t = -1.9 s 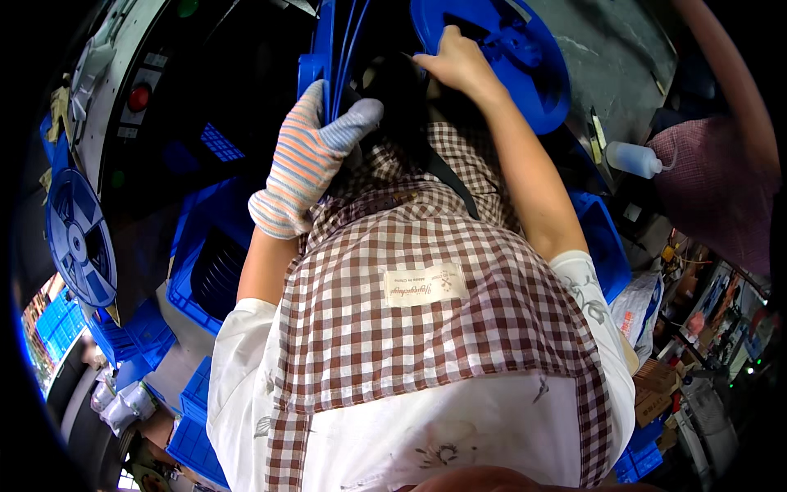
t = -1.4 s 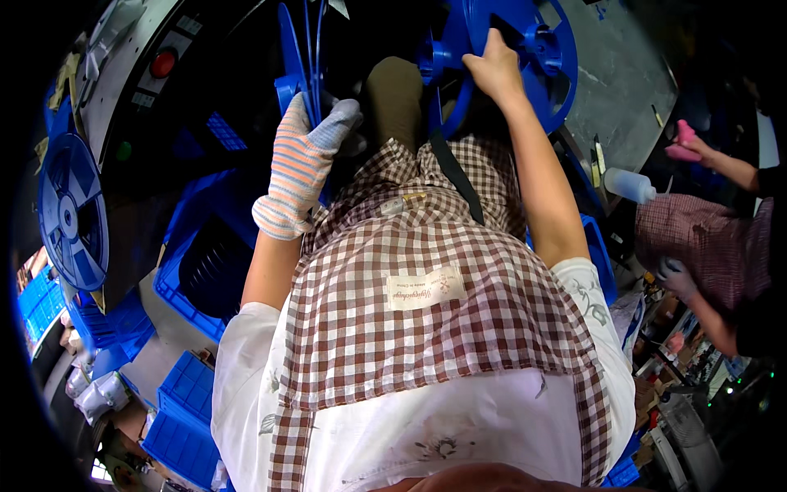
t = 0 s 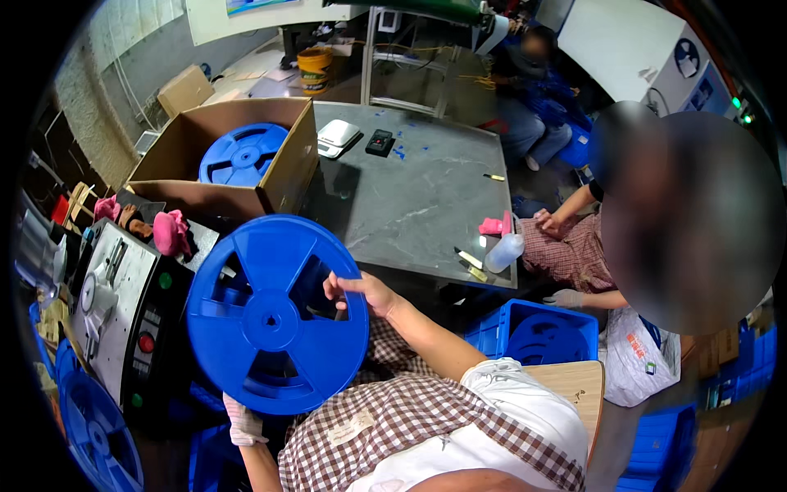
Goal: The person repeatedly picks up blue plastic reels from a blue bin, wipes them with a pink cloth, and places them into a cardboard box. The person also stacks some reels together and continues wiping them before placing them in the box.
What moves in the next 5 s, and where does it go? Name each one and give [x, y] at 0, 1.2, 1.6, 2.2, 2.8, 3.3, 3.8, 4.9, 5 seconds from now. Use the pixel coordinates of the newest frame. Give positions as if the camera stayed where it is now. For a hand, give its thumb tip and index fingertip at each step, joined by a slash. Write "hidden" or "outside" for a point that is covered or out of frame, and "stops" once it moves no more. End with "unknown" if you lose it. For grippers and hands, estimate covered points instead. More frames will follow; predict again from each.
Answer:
stack of blue plastic reels: [207, 394] [215, 366] [227, 317] [391, 256] [277, 286] [259, 331] [274, 325] [257, 359] [258, 357]
stack of blue plastic reels: [277, 316] [393, 264] [386, 263] [464, 271] [402, 236] [350, 185] [355, 189] [333, 252] [333, 252]
pink cloth: [171, 232] [171, 232] [171, 232] [171, 232] [171, 232] [171, 232] [171, 232] [165, 222] [166, 213]
left hand: [239, 382]/[237, 371] [157, 399]/[166, 378] [273, 405]/[258, 366] [400, 349]/[403, 337] [262, 350]/[265, 339] [215, 370]/[227, 365] [211, 355]/[228, 349] [212, 418]/[233, 399] [212, 419]/[232, 399]
right hand: [339, 278]/[331, 280] [438, 250]/[425, 237] [422, 249]/[414, 239] [433, 251]/[424, 248] [433, 187]/[419, 189] [349, 230]/[349, 222] [336, 234]/[338, 215] [170, 222]/[178, 205] [175, 223]/[182, 205]

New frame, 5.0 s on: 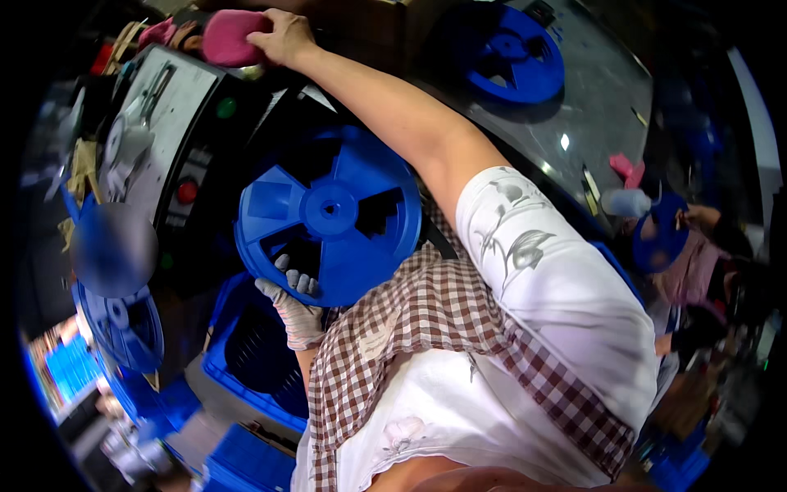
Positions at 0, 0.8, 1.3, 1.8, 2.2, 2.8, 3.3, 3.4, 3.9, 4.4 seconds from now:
stack of blue plastic reels: [328, 214] [359, 208] [350, 208] [353, 210] [350, 214] [356, 212] [353, 213] [354, 211] [352, 212] [353, 223]
pink cloth: [234, 37] [534, 156] [534, 156] [534, 156] [534, 156] [534, 156] [534, 156] [534, 156] [522, 155] [284, 233]
translucent squeeze bottle: [625, 202] [625, 202] [606, 201] [547, 224] [528, 215] [523, 228] [605, 222] [607, 221] [586, 224] [586, 224]
left hand: [259, 288]/[286, 260] [269, 251]/[300, 232] [267, 248]/[294, 231] [272, 247]/[298, 230] [271, 254]/[298, 236] [275, 248]/[301, 231] [264, 251]/[293, 235] [267, 247]/[293, 233] [270, 244]/[296, 233] [277, 248]/[307, 245]
right hand: [246, 48]/[258, 27] [593, 220]/[610, 231] [591, 196]/[612, 194] [534, 211]/[561, 206] [516, 198]/[547, 197] [514, 208]/[545, 202] [595, 199]/[619, 210] [595, 203]/[620, 213] [529, 153]/[544, 150] [320, 238]/[320, 210]

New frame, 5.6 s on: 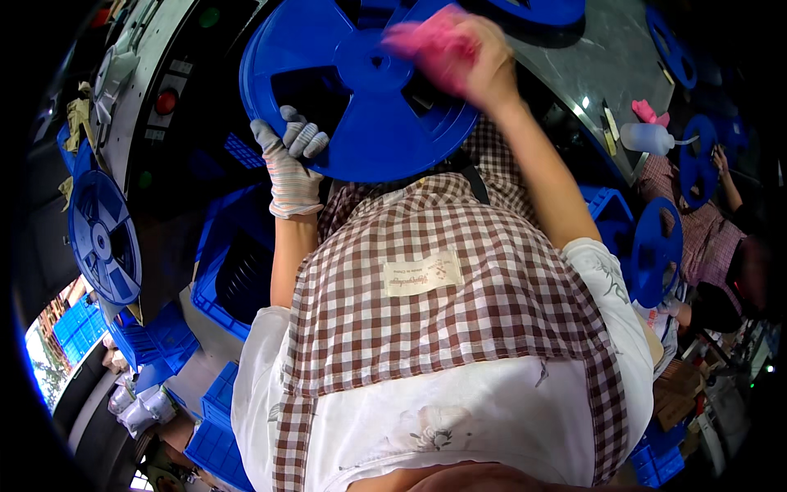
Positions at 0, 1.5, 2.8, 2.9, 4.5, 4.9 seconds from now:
stack of blue plastic reels: [366, 76] [285, 116] [315, 22] [313, 16] [180, 70] [199, 43]
pink cloth: [435, 49] outside outside outside outside outside
left hand: [252, 112]/[291, 103] [293, 57]/[311, 55] outside outside outside outside
right hand: [442, 46]/[453, 35] [266, 20]/outside outside outside unknown

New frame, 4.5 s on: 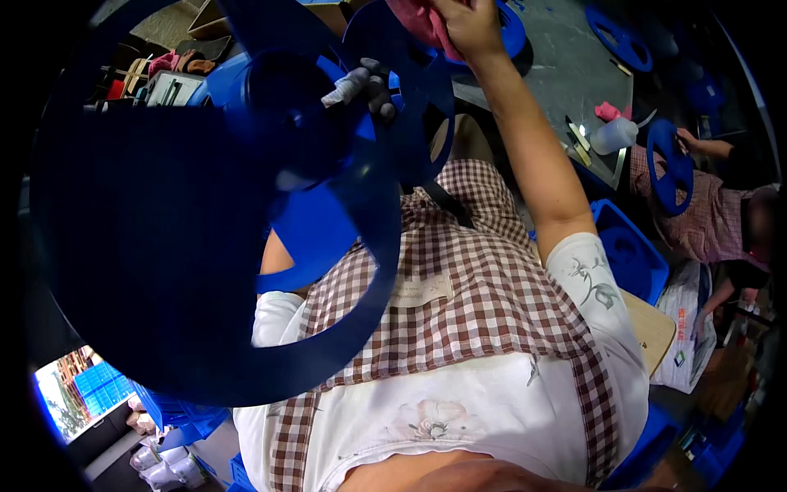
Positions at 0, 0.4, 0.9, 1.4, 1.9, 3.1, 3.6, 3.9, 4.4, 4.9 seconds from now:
stack of blue plastic reels: [258, 172] [315, 146] [354, 130] [334, 111] [404, 96] [264, 122] [266, 83] outside outside outside
pink cloth: [421, 21] [456, 18] [492, 55] [476, 80] outside [310, 210] [523, 115] [513, 127] [526, 130] [520, 130]
left hand: [349, 87]/[366, 71] [319, 100]/[339, 76] [300, 89]/[319, 70] [297, 80]/[315, 67] [321, 67]/[333, 63] [412, 42]/[421, 47] [290, 25]/[293, 31] [223, 2]/[222, 11] outside/[239, 4] [416, 63]/[432, 31]
right hand: outside outside/[460, 8] [487, 47]/[493, 46] [474, 91]/[491, 76] outside [332, 230]/[322, 192] [516, 118]/[519, 106] [508, 126]/[508, 120] [524, 127]/[522, 123] [519, 129]/[518, 122]

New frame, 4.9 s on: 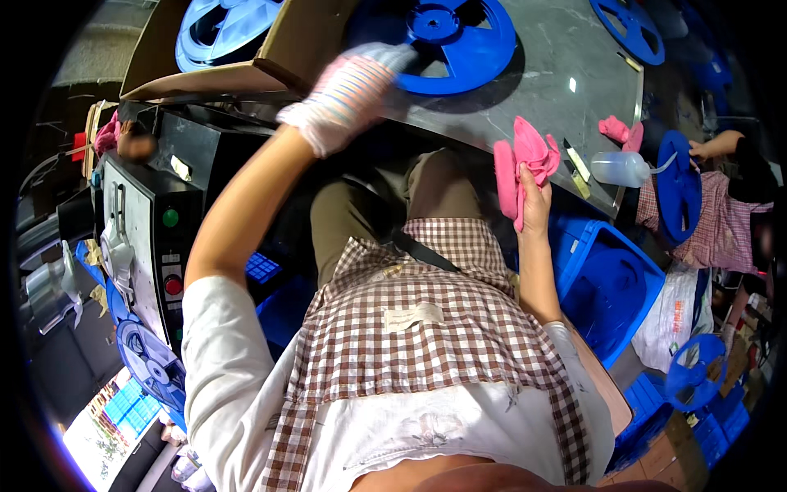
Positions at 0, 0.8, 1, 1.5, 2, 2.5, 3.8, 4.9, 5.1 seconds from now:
stack of blue plastic reels: [433, 33] [424, 37] [423, 43] [426, 64] [414, 116] [393, 190] [412, 215] [411, 175] [414, 175]
pink cloth: [524, 166] [563, 194] [566, 207] [568, 209] [613, 250] [575, 207] [362, 218] [542, 158] [569, 172]
left hand: [394, 95]/[409, 52] [423, 104]/[430, 91] [420, 112]/[427, 96] [428, 130]/[436, 117] [284, 128]/[307, 121] [294, 227]/[333, 218] [315, 248]/[351, 239] [314, 202]/[342, 200] [319, 213]/[346, 207]
right hand: [522, 166]/[521, 153] [569, 195]/[568, 178] [573, 209]/[571, 192] [575, 210]/[573, 192] [646, 248]/[619, 203] [615, 214]/[585, 168] [366, 230]/[363, 201] [542, 151]/[547, 137] [530, 167]/[547, 148]

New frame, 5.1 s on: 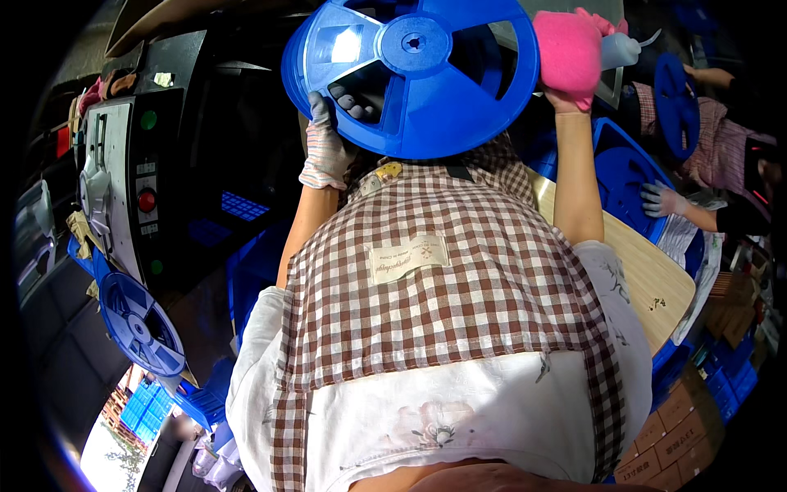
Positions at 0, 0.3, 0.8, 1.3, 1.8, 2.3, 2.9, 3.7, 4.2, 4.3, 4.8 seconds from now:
stack of blue plastic reels: [411, 61] [426, 74] [431, 79] [402, 74] [399, 75] [414, 75] [409, 78] [410, 74] [400, 74] [399, 73] [410, 76]
pink cloth: [571, 54] [607, 95] [600, 111] [679, 140] [631, 103] [547, 99] [580, 104] [576, 107] [617, 127] [613, 127] [516, 107]
left hand: [308, 95]/[338, 92] [300, 102]/[345, 94] [311, 98]/[351, 94] [297, 109]/[344, 99] [304, 108]/[347, 98] [316, 106]/[345, 98] [306, 109]/[346, 98] [298, 109]/[346, 91] [300, 107]/[350, 98] [300, 107]/[349, 97] [299, 117]/[340, 103]
right hand: [531, 50]/[545, 33] [560, 88]/[578, 61] [618, 100]/[585, 69] [698, 141]/[683, 96] [648, 97]/[616, 58] [549, 90]/[536, 79] [546, 86]/[558, 48] [586, 89]/[552, 68] [622, 114]/[610, 97] [622, 112]/[607, 98] [518, 97]/[503, 93]

